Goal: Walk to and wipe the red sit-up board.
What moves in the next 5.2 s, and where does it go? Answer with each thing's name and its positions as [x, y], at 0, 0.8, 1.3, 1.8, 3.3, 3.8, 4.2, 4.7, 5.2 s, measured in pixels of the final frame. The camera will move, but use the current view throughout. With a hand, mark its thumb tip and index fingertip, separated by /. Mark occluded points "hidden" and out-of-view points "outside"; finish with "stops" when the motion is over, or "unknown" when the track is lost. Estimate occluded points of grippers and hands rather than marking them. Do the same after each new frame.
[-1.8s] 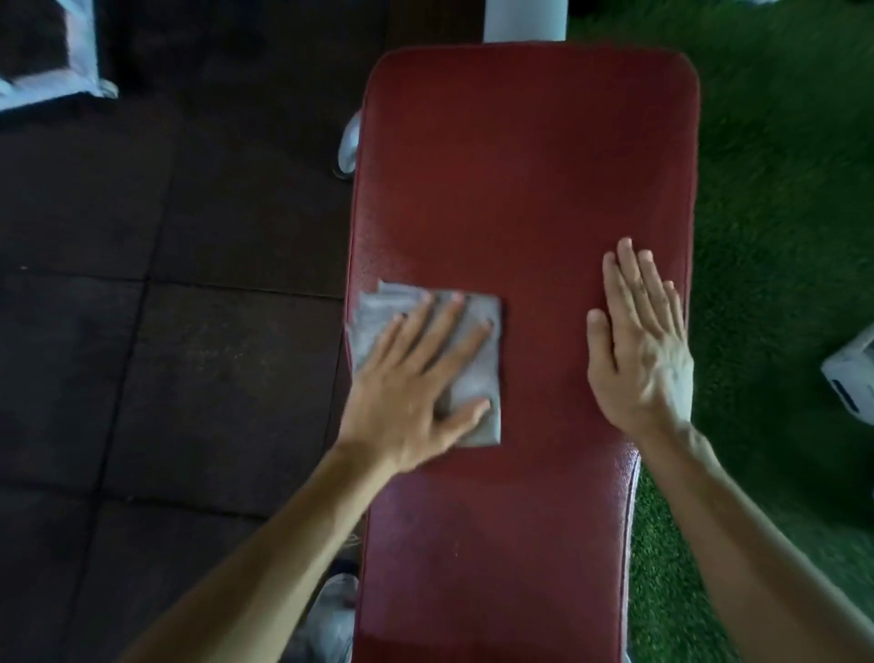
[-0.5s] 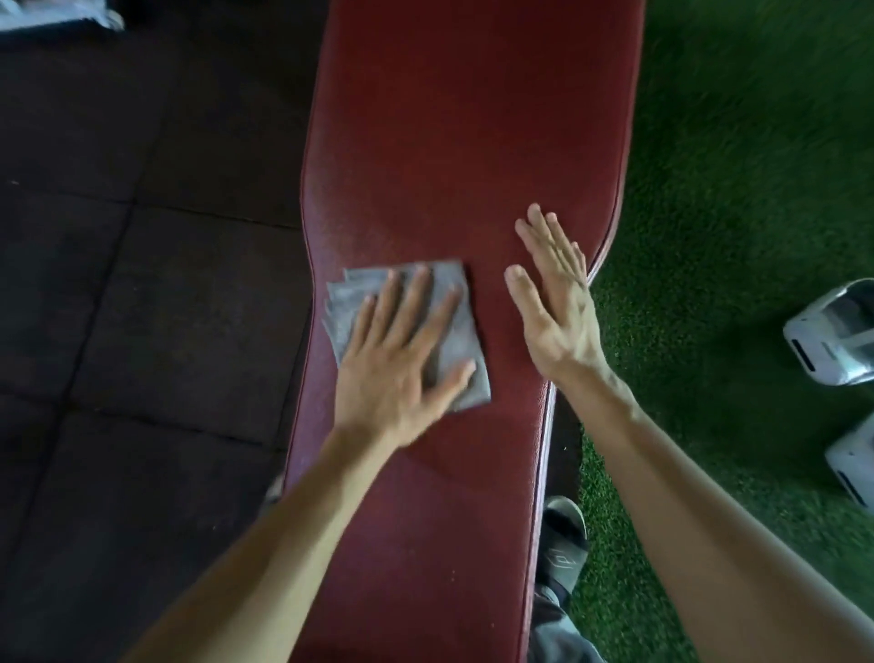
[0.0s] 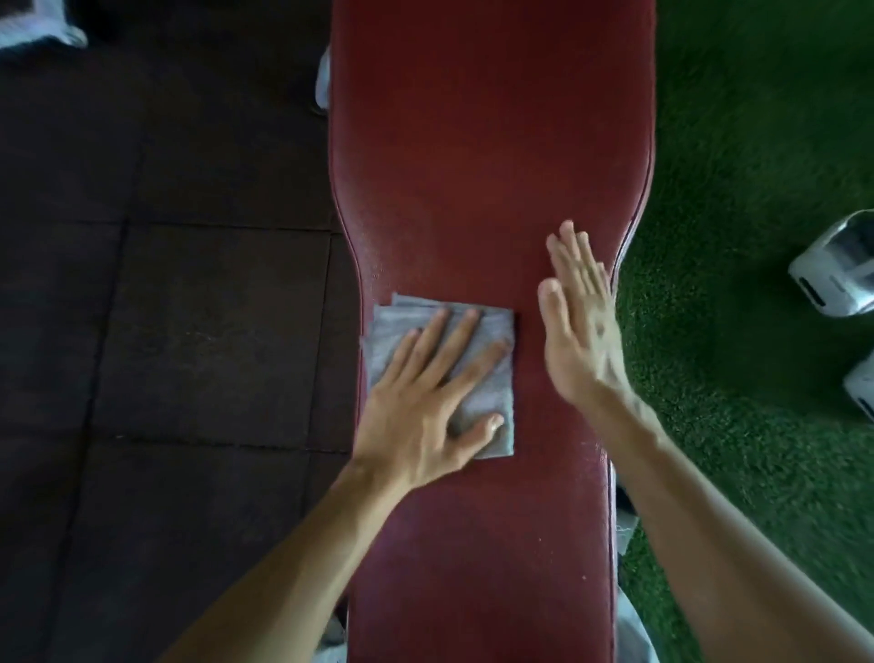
grey cleaning rag: [440, 377] [451, 389] [486, 417] [480, 378] [484, 467] [500, 538] outside outside outside
left hand: [494, 411]/[491, 336] [511, 407]/[495, 335] [542, 451]/[535, 373] [543, 411]/[540, 336] [415, 387]/[419, 330] [452, 345]/[462, 289] [463, 398]/[446, 334] [454, 419]/[445, 356] [452, 420]/[445, 356]
right hand: [551, 279]/[555, 236] [546, 322]/[543, 271] [558, 341]/[549, 292] [564, 380]/[558, 335] [437, 456]/[488, 397] [457, 515]/[521, 467] outside/[519, 621] outside/[476, 629] outside

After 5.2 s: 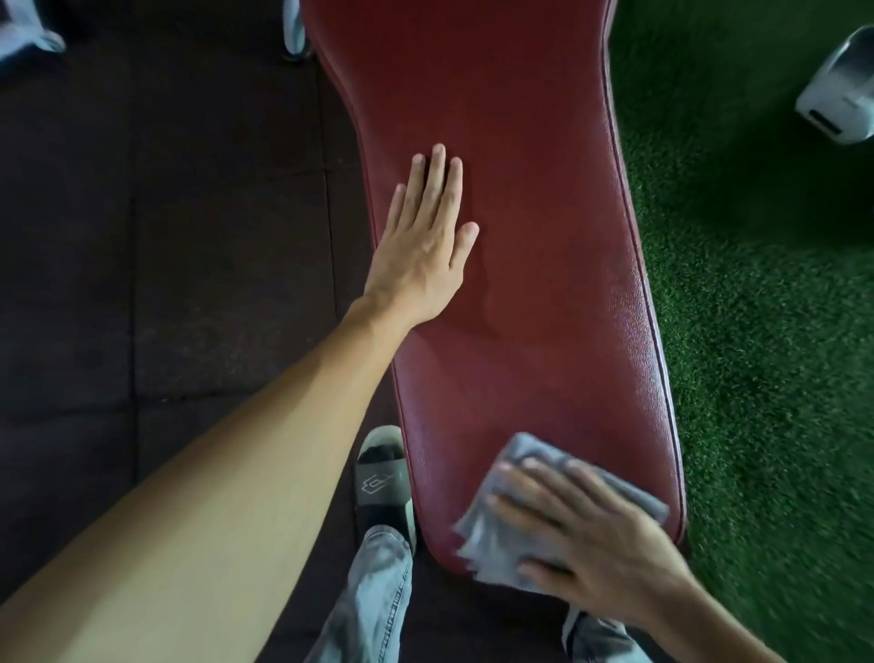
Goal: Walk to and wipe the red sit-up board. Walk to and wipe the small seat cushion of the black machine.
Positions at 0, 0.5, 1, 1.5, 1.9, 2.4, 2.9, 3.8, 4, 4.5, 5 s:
grey cleaning rag: [557, 519] [593, 392] [542, 225] [416, 77] [458, 74] [511, 81] [556, 266] [362, 384] outside hidden hidden
left hand: [467, 221]/[448, 160] [464, 220]/[447, 163] [465, 223]/[403, 162] [453, 222]/[351, 194] [456, 236]/[358, 246] [452, 242]/[358, 232] [425, 252]/[381, 217] [314, 460]/[287, 401] outside unknown
right hand: [517, 549]/[494, 479] [549, 405]/[556, 333] [507, 235]/[502, 173] [377, 98]/[367, 40] [413, 97]/[405, 28] [478, 120]/[450, 62] [527, 295]/[493, 248] [372, 341]/[314, 322] outside unknown

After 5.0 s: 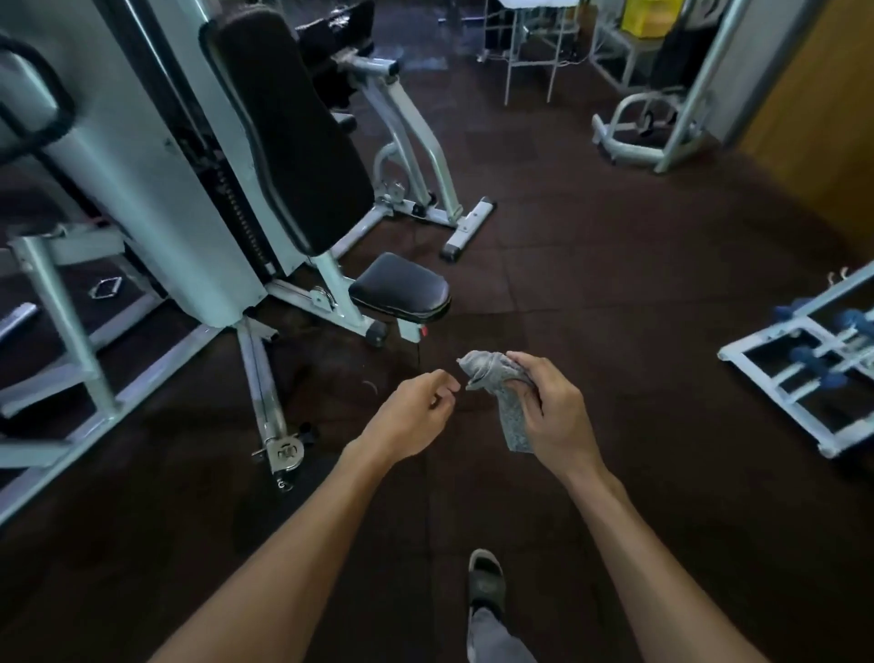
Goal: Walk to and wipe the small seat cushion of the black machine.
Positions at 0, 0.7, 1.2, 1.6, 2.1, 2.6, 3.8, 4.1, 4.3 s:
grey cleaning rag: [505, 391] [416, 190] [397, 213] [385, 281] [370, 284] [396, 268] [409, 283] [403, 278] [400, 296]
left hand: [450, 398]/[460, 391] [411, 189]/[408, 185] [391, 204]/[392, 197] [371, 283]/[360, 290] [373, 267]/[356, 273] [380, 268]/[368, 263] [363, 282]/[348, 280] [367, 284]/[356, 278] [366, 286]/[356, 278]
right hand: [518, 384]/[508, 354] [417, 195]/[413, 179] [400, 205]/[396, 217] [387, 266]/[378, 258] [391, 255]/[383, 255] [393, 253]/[388, 249] [403, 292]/[388, 288] [388, 284]/[383, 272] [390, 306]/[380, 292]

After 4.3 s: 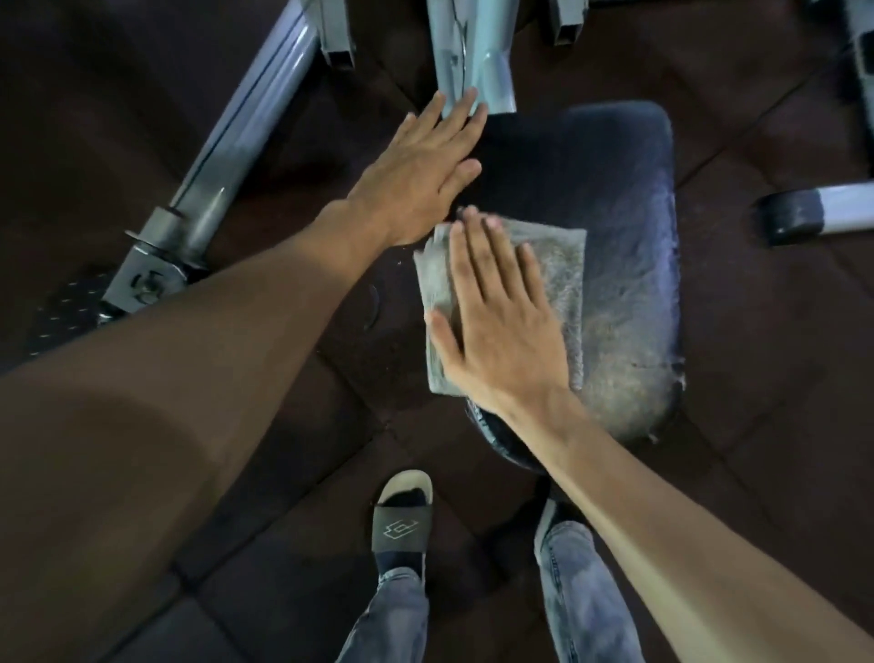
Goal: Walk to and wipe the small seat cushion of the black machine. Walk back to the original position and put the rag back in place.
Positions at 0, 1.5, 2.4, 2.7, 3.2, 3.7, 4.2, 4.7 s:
grey cleaning rag: [503, 309] [626, 193] [524, 281] [522, 281] [547, 333] [537, 361] [236, 339] hidden
left hand: [471, 164]/[479, 107] [495, 183]/[469, 122] [437, 162]/[412, 137] [598, 265]/[539, 195] [630, 327]/[562, 260] [614, 362]/[576, 290] [224, 311]/[213, 288] unknown
right hand: [441, 307]/[471, 231] [586, 165]/[631, 110] [470, 306]/[443, 252] [645, 219]/[631, 169] [652, 239]/[628, 177] [648, 258]/[632, 198] [495, 323]/[451, 276] unknown

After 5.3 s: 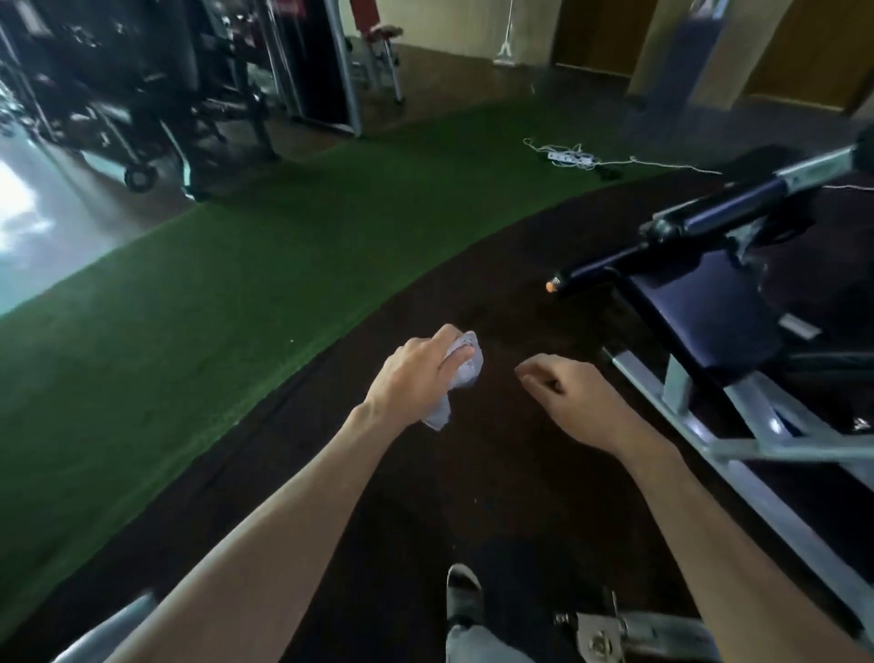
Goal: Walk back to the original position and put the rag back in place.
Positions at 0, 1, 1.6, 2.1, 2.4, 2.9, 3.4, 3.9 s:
grey cleaning rag: [452, 375] [503, 74] [570, 18] [632, 1] outside outside outside outside
left hand: [468, 344]/[459, 351] [514, 60]/[508, 69] [580, 6]/[574, 16] outside outside outside outside outside
right hand: [523, 377]/[513, 369] [534, 74]/[532, 78] [596, 15]/[597, 19] [652, 3]/[653, 5] outside outside outside outside

